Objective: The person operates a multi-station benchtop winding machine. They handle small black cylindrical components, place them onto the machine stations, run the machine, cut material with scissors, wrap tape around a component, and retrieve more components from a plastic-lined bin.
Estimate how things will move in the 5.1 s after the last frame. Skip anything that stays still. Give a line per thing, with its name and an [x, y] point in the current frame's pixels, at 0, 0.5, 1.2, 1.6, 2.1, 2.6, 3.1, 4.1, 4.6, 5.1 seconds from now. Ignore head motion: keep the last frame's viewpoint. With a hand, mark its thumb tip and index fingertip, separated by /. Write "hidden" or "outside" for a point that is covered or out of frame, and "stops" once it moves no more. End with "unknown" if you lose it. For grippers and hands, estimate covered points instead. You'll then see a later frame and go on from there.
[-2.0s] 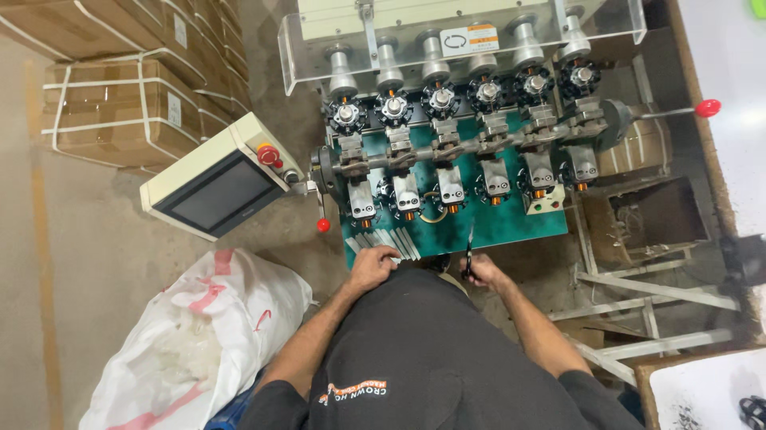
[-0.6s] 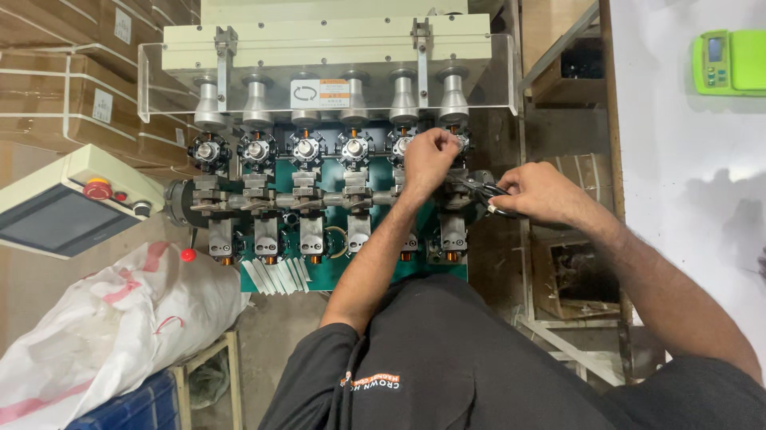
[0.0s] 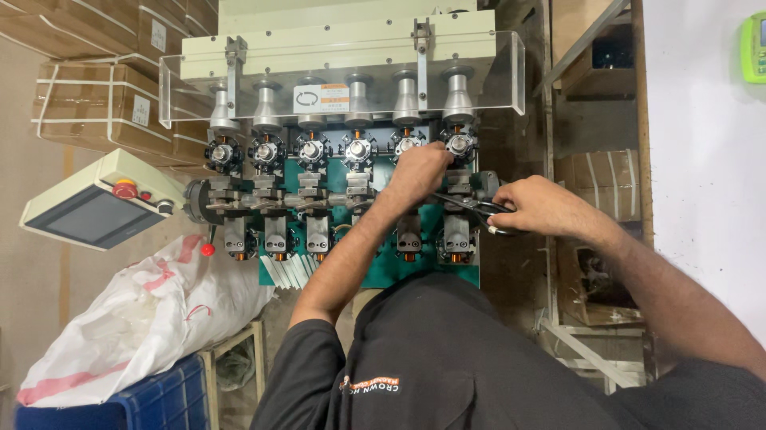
black-handled scissors: [482, 210] [453, 193] [448, 203] [440, 201] [386, 191] [425, 204] [376, 191] [388, 208] [375, 203] [297, 190]
left hand: [442, 164]/[448, 163] [409, 153]/[401, 156] [385, 152]/[385, 151] [383, 165]/[387, 157] [354, 149]/[353, 149] [341, 170]/[348, 163] [317, 159]/[310, 161] [298, 148]/[299, 148] [305, 178]/[314, 168] [284, 157]/[283, 157]
right hand: [492, 222]/[497, 207] [462, 209]/[475, 191] [458, 214]/[466, 203] [451, 212]/[459, 199] [392, 200]/[404, 189] [436, 215]/[444, 204] [385, 205]/[397, 184] [397, 220]/[406, 210] [385, 214]/[396, 205] [305, 200]/[321, 188]

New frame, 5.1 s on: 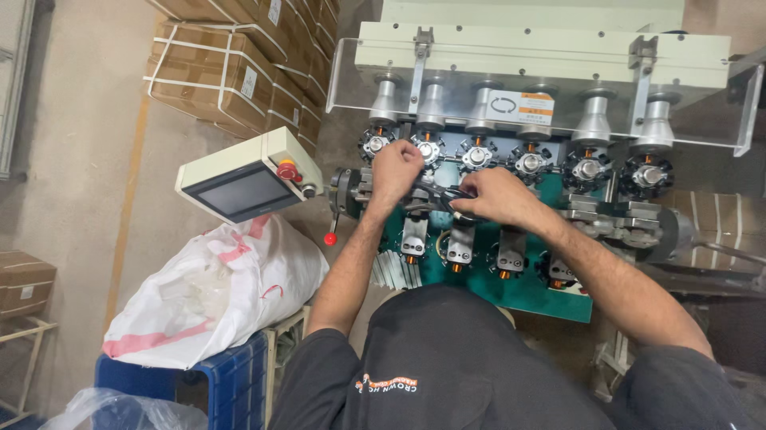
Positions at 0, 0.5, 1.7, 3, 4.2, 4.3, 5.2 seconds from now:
black-handled scissors: [443, 195] [461, 220] [400, 209] [513, 284] stops
black stator with copper coil: [368, 246] [368, 246] [368, 246] [368, 246] [381, 278] [383, 279] [386, 293]
left hand: [420, 156]/[416, 156] [407, 165]/[412, 162] [368, 144]/[368, 141] [344, 253]/[346, 245] [396, 278]/[394, 262] [393, 278]/[390, 263] [390, 258]/[402, 255]
right hand: [454, 207]/[466, 196] [476, 231]/[486, 225] [417, 221]/[432, 213] [504, 273]/[517, 268] [400, 251]/[401, 254] [409, 263]/[405, 263] [402, 282]/[398, 274]

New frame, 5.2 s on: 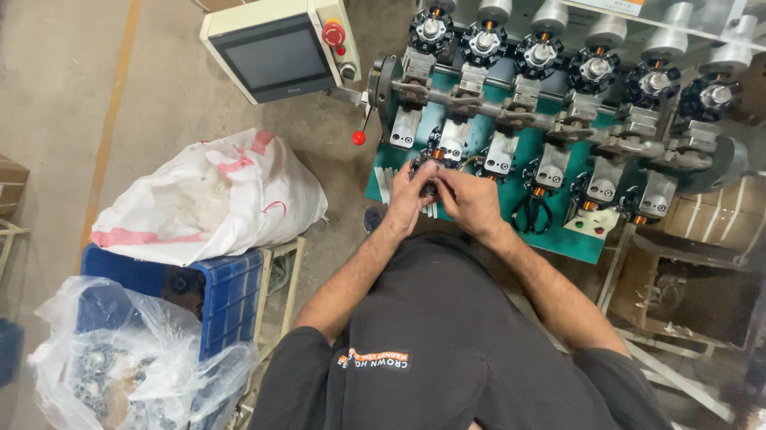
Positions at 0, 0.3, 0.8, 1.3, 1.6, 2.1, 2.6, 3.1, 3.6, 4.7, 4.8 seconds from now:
black stator with copper coil: [425, 183] [426, 176] [381, 209] [396, 199] [419, 206] [416, 229] [435, 149] [436, 143] [438, 136] stops
black stator with copper coil: [444, 148] [444, 148] [444, 148] [444, 148] [444, 148] [444, 148] [444, 148] [439, 185] [427, 176] [425, 185] [425, 187]
white tape strip: hidden hidden [436, 205] [421, 203] [428, 197] [427, 231] hidden hidden hidden hidden hidden
left hand: [421, 162]/[432, 162] [429, 173]/[430, 164] [390, 207]/[390, 206] [406, 209]/[403, 185] [416, 203]/[432, 193] [419, 233]/[443, 205] [428, 146]/[441, 153] [440, 171]/[439, 167] [434, 181]/[428, 168] [415, 169]/[425, 168] [406, 164]/[430, 171]
right hand: [437, 180]/[434, 171] [450, 208]/[451, 205] [433, 212]/[432, 217] [434, 207]/[440, 215] [448, 195]/[453, 197] [433, 238]/[441, 226] [459, 184]/[449, 185] [456, 169]/[432, 187] [453, 200]/[449, 204] [448, 181]/[448, 177] [441, 174]/[443, 171]

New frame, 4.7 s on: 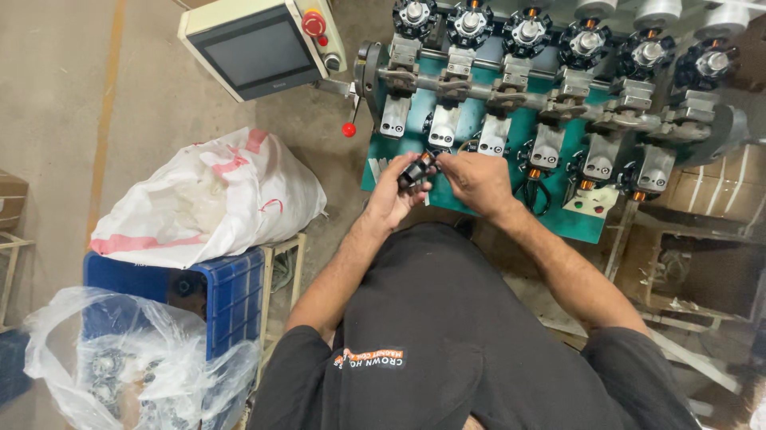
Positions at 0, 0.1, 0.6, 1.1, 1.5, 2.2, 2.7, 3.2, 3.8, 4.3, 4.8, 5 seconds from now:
black stator with copper coil: [416, 172] [417, 174] [405, 163] [375, 194] [376, 172] [424, 184] [440, 161] [436, 152] stops
black stator with copper coil: [483, 147] [483, 147] [483, 147] [483, 147] [483, 147] [483, 147] [483, 147] [483, 147] [465, 184] [426, 179] [419, 179] [424, 173]
white tape strip: hidden hidden hidden [427, 189] [409, 181] [429, 192] hidden hidden hidden hidden hidden hidden
left hand: [408, 157]/[418, 155] [398, 153]/[423, 158] [413, 166]/[414, 162] [389, 197]/[389, 196] [395, 187]/[386, 165] [423, 207]/[433, 168] [431, 147]/[435, 146] [454, 155]/[466, 160] [474, 189]/[464, 169] [430, 168]/[433, 170] [399, 160]/[422, 164] [434, 169]/[431, 162]
right hand: [442, 167]/[441, 163] [434, 160]/[436, 157] [442, 188]/[445, 196] [426, 193]/[423, 197] [423, 185]/[431, 193] [444, 208]/[446, 188] [448, 166]/[452, 161] [502, 178]/[478, 186] [476, 163]/[467, 182] [459, 195]/[458, 192] [440, 172]/[441, 164] [432, 186]/[431, 180]

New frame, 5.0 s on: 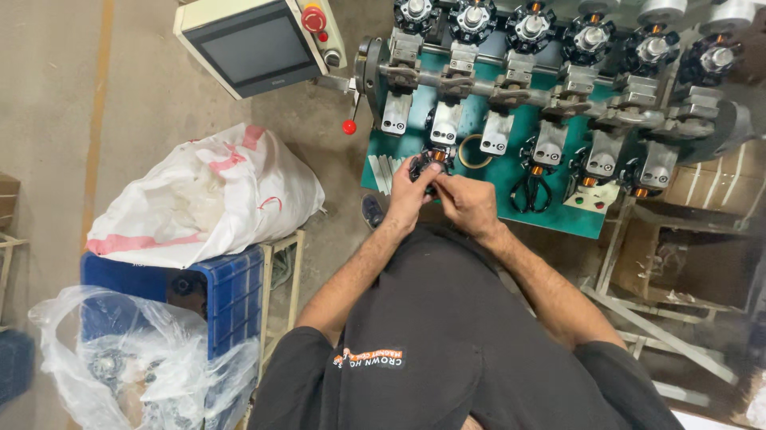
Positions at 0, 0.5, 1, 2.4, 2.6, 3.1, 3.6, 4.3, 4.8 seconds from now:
black stator with copper coil: [429, 171] [378, 193] [389, 191] [419, 201] [424, 195] [449, 189] [447, 198] [445, 163] [434, 167]
white tape strip: hidden [420, 188] [407, 183] [430, 207] [438, 197] [454, 181] [452, 194] hidden hidden
left hand: [436, 166]/[433, 158] [385, 190]/[386, 188] [399, 208]/[392, 181] [425, 214]/[427, 196] [416, 206]/[428, 191] [439, 201]/[461, 186] [457, 214]/[456, 185] [444, 156]/[441, 132] [445, 164]/[435, 183]
right hand: [435, 183]/[434, 177] [422, 197]/[422, 204] [421, 188]/[422, 194] [436, 220]/[441, 208] [446, 201]/[450, 193] [467, 176]/[466, 180] [469, 213]/[469, 200] [453, 152]/[451, 158] [440, 161]/[438, 169]

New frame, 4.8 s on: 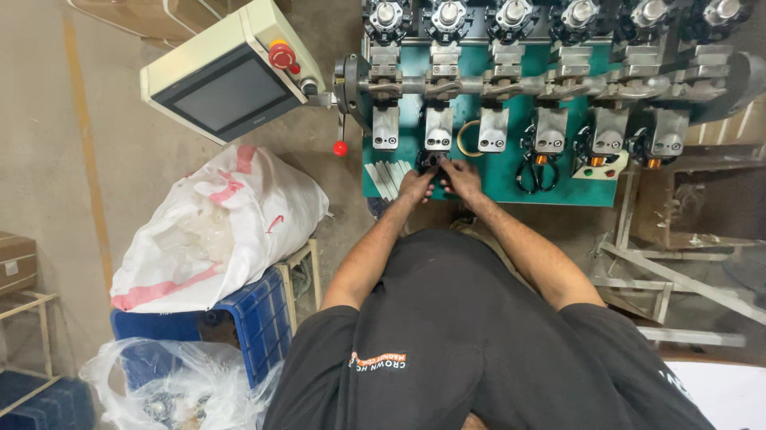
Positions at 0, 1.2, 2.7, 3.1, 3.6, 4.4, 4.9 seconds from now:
black stator with copper coil: [543, 150] [513, 179] [426, 178] [369, 213] [403, 209] [449, 191] [456, 214]
white tape strip: hidden hidden hidden [414, 184] [414, 181] [452, 175] hidden
left hand: [442, 157]/[436, 176] [513, 179]/[508, 160] [427, 170]/[425, 164] [374, 208]/[373, 206] [410, 215]/[402, 190] [450, 192]/[445, 163] [418, 145]/[416, 120]
right hand: [437, 155]/[436, 162] [514, 146]/[509, 148] [457, 192]/[458, 194] [414, 193]/[415, 198] [427, 182]/[427, 188] [472, 180]/[466, 166] [464, 198]/[468, 198]

